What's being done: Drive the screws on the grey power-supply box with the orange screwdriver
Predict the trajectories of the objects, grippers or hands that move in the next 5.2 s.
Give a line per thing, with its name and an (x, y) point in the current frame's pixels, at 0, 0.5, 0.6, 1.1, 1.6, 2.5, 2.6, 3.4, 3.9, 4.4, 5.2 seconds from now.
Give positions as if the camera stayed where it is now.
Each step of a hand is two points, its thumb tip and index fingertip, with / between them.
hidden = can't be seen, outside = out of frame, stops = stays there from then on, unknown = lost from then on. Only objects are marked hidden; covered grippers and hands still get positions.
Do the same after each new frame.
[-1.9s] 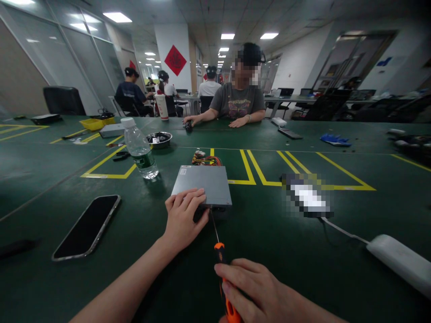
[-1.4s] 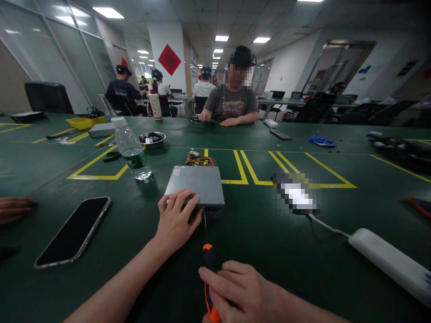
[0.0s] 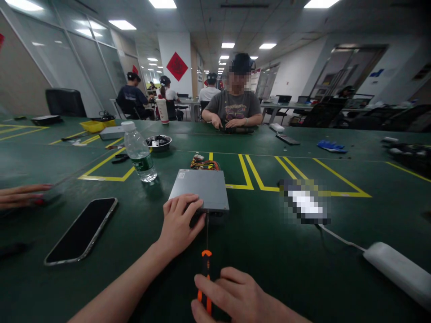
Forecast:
right hand: (203, 304)/(191, 295) (204, 310)/(191, 306) (207, 304)/(196, 294) (204, 306)/(194, 292) (206, 309)/(196, 294) outside/(189, 311) (198, 318)/(196, 305) outside/(200, 305) outside/(211, 305) outside/(216, 307) outside/(194, 309)

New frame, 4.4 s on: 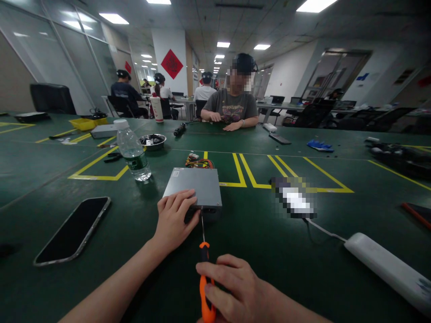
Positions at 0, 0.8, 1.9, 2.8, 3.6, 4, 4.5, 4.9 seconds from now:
right hand: outside/(207, 296) outside/(186, 299) (197, 310)/(188, 296) (199, 316)/(189, 295) (198, 311)/(188, 295) (198, 311)/(188, 297) (198, 303)/(188, 293) (195, 313)/(192, 297)

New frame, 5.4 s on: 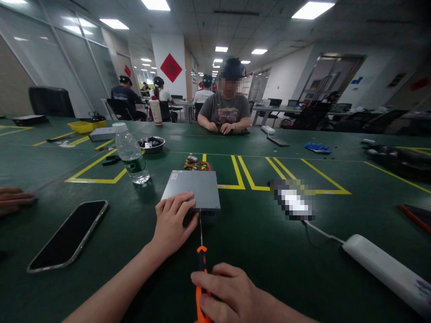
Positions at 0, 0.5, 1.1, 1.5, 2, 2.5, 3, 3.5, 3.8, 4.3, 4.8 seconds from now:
right hand: outside/(199, 305) (203, 322)/(198, 302) (194, 312)/(182, 303) (196, 317)/(189, 300) (198, 306)/(187, 303) (197, 312)/(185, 300) (197, 313)/(187, 302) (194, 308)/(184, 302) (197, 318)/(185, 300) outside/(184, 304) outside/(183, 304)

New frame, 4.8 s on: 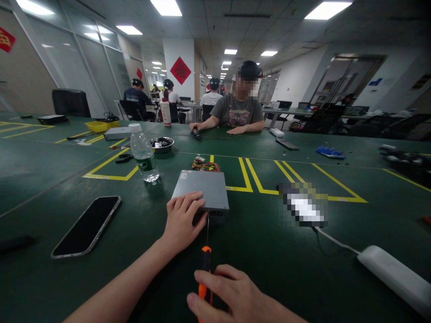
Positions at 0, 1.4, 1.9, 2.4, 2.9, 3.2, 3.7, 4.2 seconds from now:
right hand: (202, 321)/(194, 300) outside/(194, 298) outside/(196, 300) outside/(197, 301) outside/(198, 305) outside/(195, 302) outside/(193, 299) outside/(192, 296)

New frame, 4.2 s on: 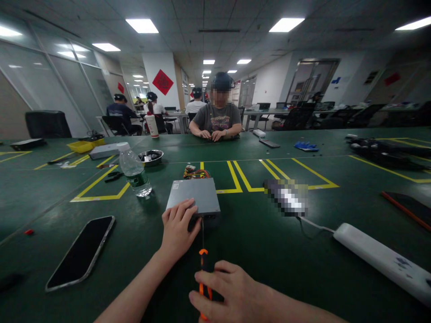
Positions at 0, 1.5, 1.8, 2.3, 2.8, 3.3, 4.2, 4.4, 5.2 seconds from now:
orange and black screwdriver: (204, 263) (203, 264) (202, 264) (202, 264) (202, 264) (203, 263) (207, 261) (207, 261) (218, 267)
right hand: (198, 321)/(193, 296) (198, 322)/(198, 301) outside/(192, 299) outside/(191, 300) (197, 322)/(191, 301) (200, 321)/(192, 304) outside/(202, 296) outside/(206, 296) (220, 318)/(216, 304)

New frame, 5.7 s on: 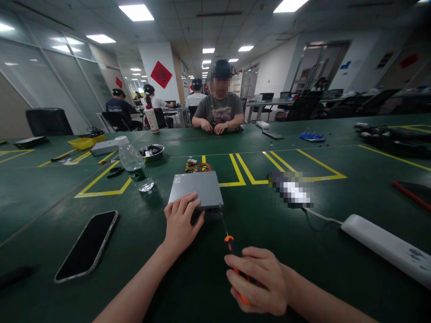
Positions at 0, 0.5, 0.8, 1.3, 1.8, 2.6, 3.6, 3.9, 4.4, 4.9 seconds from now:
orange and black screwdriver: (232, 249) (225, 252) (229, 251) (225, 251) (224, 251) (224, 252) (227, 251) (225, 251) stops
right hand: (236, 293)/(229, 276) (230, 316)/(220, 280) (234, 314)/(230, 282) (229, 294)/(226, 281) (228, 309)/(224, 281) (226, 307)/(225, 282) (227, 310)/(231, 285) (228, 309)/(217, 280) (226, 306)/(218, 282) (227, 303)/(217, 285)

